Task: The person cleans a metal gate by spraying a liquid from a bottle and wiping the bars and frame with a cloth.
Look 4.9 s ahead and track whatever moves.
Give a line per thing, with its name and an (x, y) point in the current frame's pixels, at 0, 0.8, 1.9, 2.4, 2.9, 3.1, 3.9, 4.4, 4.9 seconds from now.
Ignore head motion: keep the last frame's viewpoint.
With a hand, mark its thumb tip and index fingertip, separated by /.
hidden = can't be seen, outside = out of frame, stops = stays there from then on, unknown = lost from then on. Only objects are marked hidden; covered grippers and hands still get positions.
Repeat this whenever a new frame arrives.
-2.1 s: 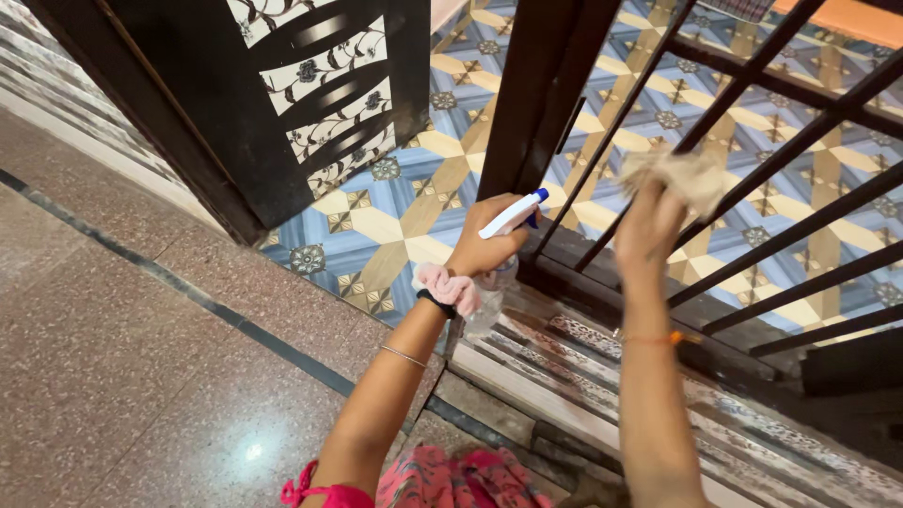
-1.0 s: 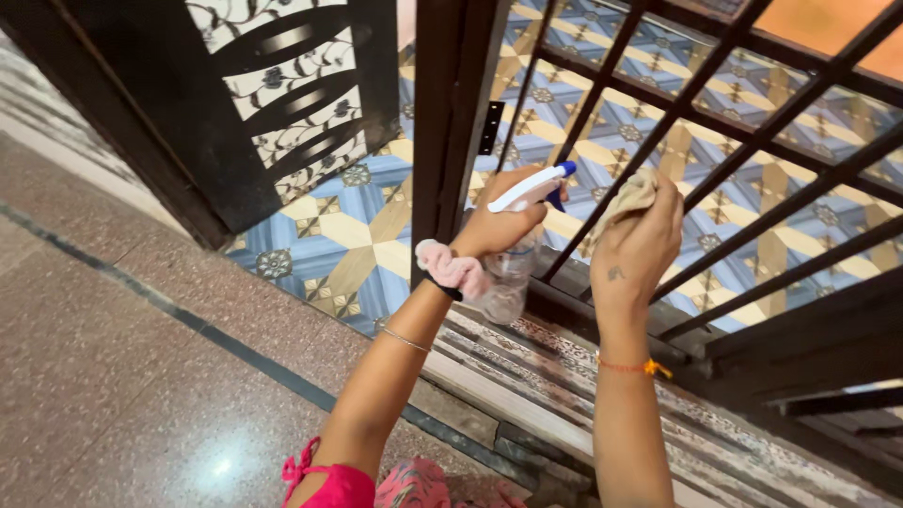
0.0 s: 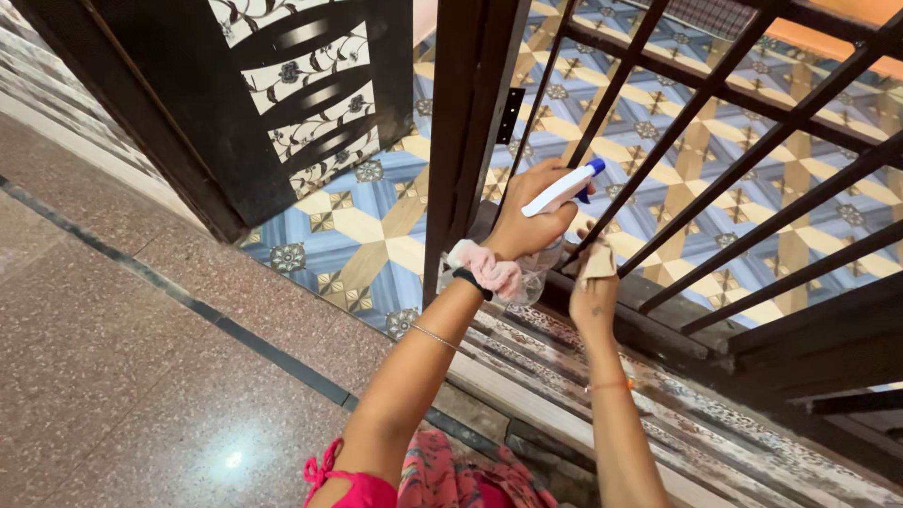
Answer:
beige cleaning cloth: (600, 262) (630, 178) (656, 318) (803, 279) (895, 245) (740, 306) (681, 365) (678, 361) (676, 358)
left hand: (567, 202)/(586, 188) (567, 209)/(580, 184) (563, 210)/(581, 194) (557, 204)/(573, 187) (561, 206)/(574, 187) (553, 212)/(569, 194) (565, 222)/(580, 205) (560, 220)/(574, 207) (560, 215)/(575, 202)
right hand: (590, 252)/(585, 232) (633, 186)/(655, 156) (655, 312)/(673, 294) (767, 261)/(755, 258) (859, 249)/(847, 226) (732, 303)/(712, 304) (682, 363)/(687, 350) (517, 270)/(513, 267) (686, 378)/(688, 350)

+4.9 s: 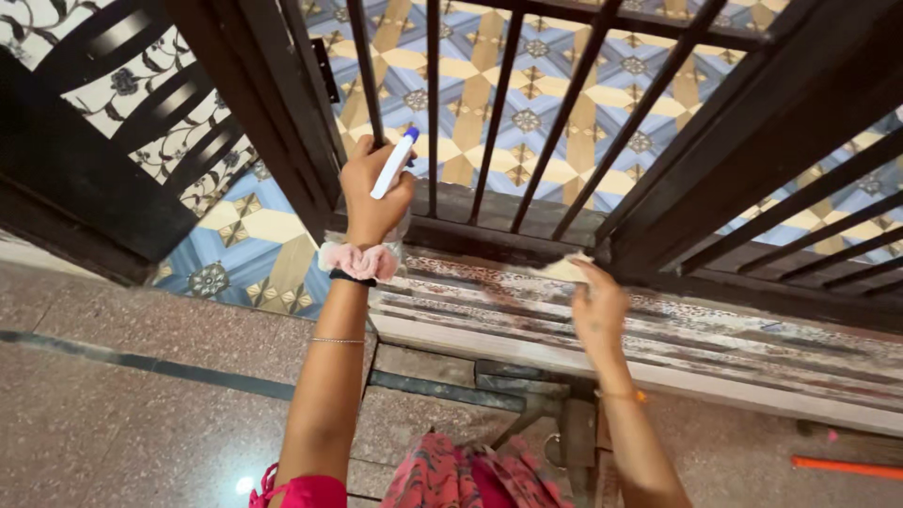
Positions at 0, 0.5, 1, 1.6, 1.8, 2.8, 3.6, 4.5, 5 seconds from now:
clear spray bottle with white and blue trigger head: (392, 168) (395, 171) (507, 208) (535, 175) (536, 174) (530, 182) (510, 180) (523, 172) (520, 175)
beige cleaning cloth: (567, 268) (680, 119) (698, 135) (592, 212) (606, 156) outside (683, 116) (653, 231) (854, 41)
left hand: (400, 170)/(410, 153) (404, 177)/(406, 156) (511, 209)/(518, 175) (537, 182)/(543, 160) (538, 178)/(543, 153) (531, 187)/(539, 166) (513, 183)/(516, 170) (519, 180)/(524, 162) (520, 180)/(525, 163)
right hand: (580, 283)/(575, 257) (653, 121)/(706, 93) (699, 161)/(679, 136) (601, 211)/(597, 192) (620, 160)/(622, 137) outside (651, 152)/(661, 113) (631, 251)/(615, 219) (769, 88)/(816, 21)

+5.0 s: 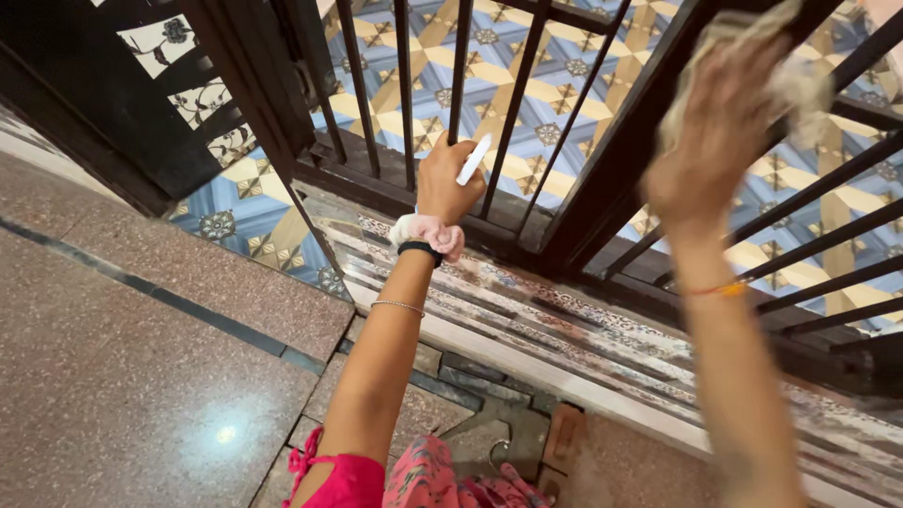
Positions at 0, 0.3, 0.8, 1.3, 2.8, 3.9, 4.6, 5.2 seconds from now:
clear spray bottle with white and blue trigger head: (473, 161) (463, 159) (461, 161) (466, 155) (463, 160) (450, 161) (452, 157) (569, 224)
beige cleaning cloth: (755, 78) (577, 271) (703, 118) (622, 183) (617, 218) (644, 214) (624, 212) (851, 231)
left hand: (471, 165)/(479, 150) (462, 161)/(469, 154) (460, 166)/(466, 153) (465, 162)/(471, 151) (463, 166)/(474, 148) (455, 164)/(459, 150) (457, 165)/(467, 149) (578, 229)/(598, 199)
right hand: (688, 114)/(717, 52) (569, 288)/(548, 257) (661, 139)/(667, 94) (656, 206)/(647, 201) (626, 254)/(631, 242) (633, 215)/(648, 185) (622, 218)/(641, 188) (889, 207)/outside

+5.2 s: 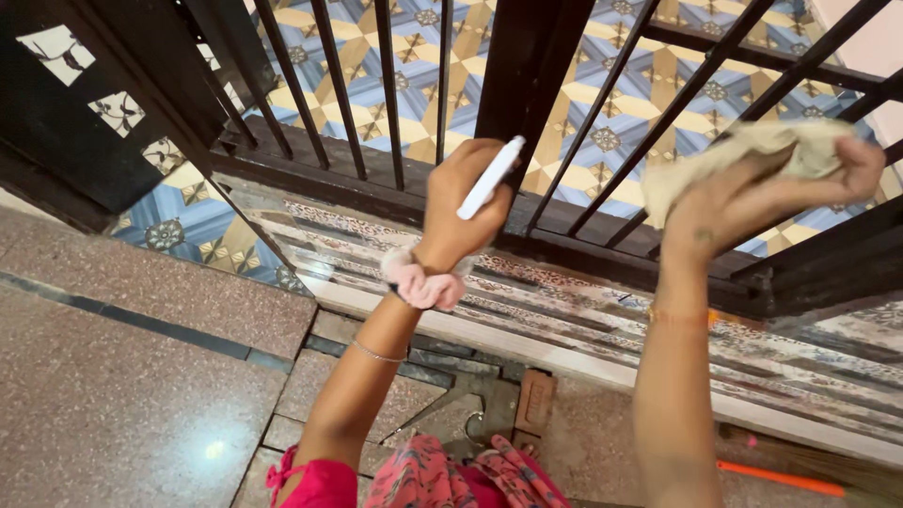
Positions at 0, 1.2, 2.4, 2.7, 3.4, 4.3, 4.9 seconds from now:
clear spray bottle with white and blue trigger head: (488, 181) (554, 131) (541, 133) (537, 131) (530, 129) (522, 126) (518, 128)
beige cleaning cloth: (741, 155) (565, 202) (784, 96) (642, 202) (745, 177) (693, 247) (857, 201)
left hand: (497, 184)/(512, 152) (557, 144)/(573, 131) (549, 140)/(566, 128) (543, 140)/(560, 125) (535, 137)/(552, 121) (530, 134)/(546, 118) (522, 138)/(539, 119)
right hand: (771, 128)/(827, 131) (580, 199)/(576, 191) (766, 117)/(830, 91) (636, 206)/(639, 192) (733, 170)/(728, 169) (694, 249)/(698, 235) (832, 197)/(893, 200)

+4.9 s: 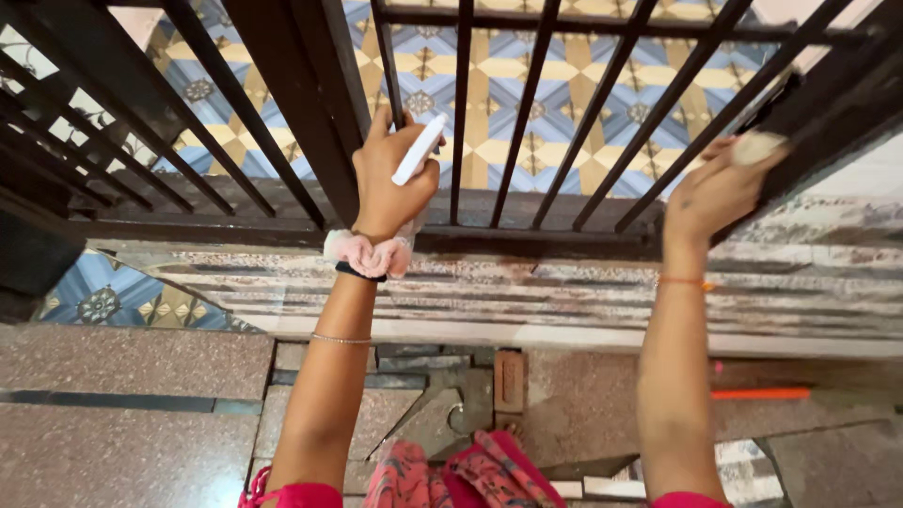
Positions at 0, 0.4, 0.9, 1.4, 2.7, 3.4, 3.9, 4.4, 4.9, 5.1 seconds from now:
clear spray bottle with white and blue trigger head: (418, 151) (423, 145) (421, 148) (424, 147) (422, 160) (421, 161) (426, 162) (418, 161) (400, 211) (344, 230)
beige cleaning cloth: (755, 148) (660, 245) (632, 230) (592, 227) (469, 228) (590, 262) (610, 249) (628, 236) (535, 230) (496, 227)
left hand: (424, 160)/(437, 138) (430, 153)/(443, 132) (431, 155)/(443, 137) (433, 156)/(447, 134) (429, 162)/(440, 143) (426, 167)/(439, 156) (429, 166)/(442, 155) (420, 171)/(434, 154) (403, 218)/(418, 199) (350, 235)/(364, 216)
right hand: (732, 149)/(785, 141) (652, 243)/(687, 228) (640, 245)/(636, 222) (598, 234)/(596, 222) (473, 234)/(463, 216) (592, 267)/(595, 258) (453, 248)/(448, 234) (605, 240)/(614, 236) (457, 257)/(454, 230) (489, 239)/(481, 225)

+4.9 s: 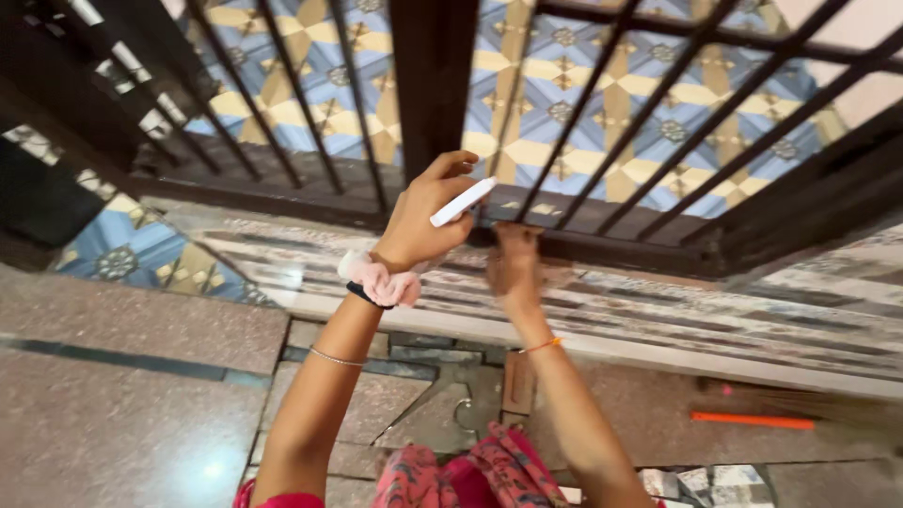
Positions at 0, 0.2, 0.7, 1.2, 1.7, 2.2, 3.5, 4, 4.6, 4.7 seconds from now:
clear spray bottle with white and blue trigger head: (461, 203) (405, 215) (343, 259) (312, 229) (267, 186) (269, 178) (282, 170) (290, 169) (301, 173) (302, 172)
beige cleaning cloth: (579, 236) (540, 229) (509, 233) (540, 256) (620, 97) (436, 240) (422, 190) (431, 129) (396, 223) (398, 215)
left hand: (464, 210)/(481, 193) (410, 221)/(427, 204) (352, 266)/(366, 242) (316, 236)/(326, 209) (277, 190)/(288, 156) (276, 185)/(289, 164) (285, 177)/(295, 147) (294, 174)/(299, 150) (303, 182)/(305, 159) (303, 180)/(305, 158)
right hand: (497, 254)/(499, 227) (532, 240)/(526, 225) (508, 224)/(515, 207) (524, 255)/(540, 248) (592, 117)/(627, 100) (433, 248)/(436, 233) (425, 184)/(424, 188) (432, 145)/(434, 128) (398, 233)/(397, 223) (400, 227)/(396, 215)

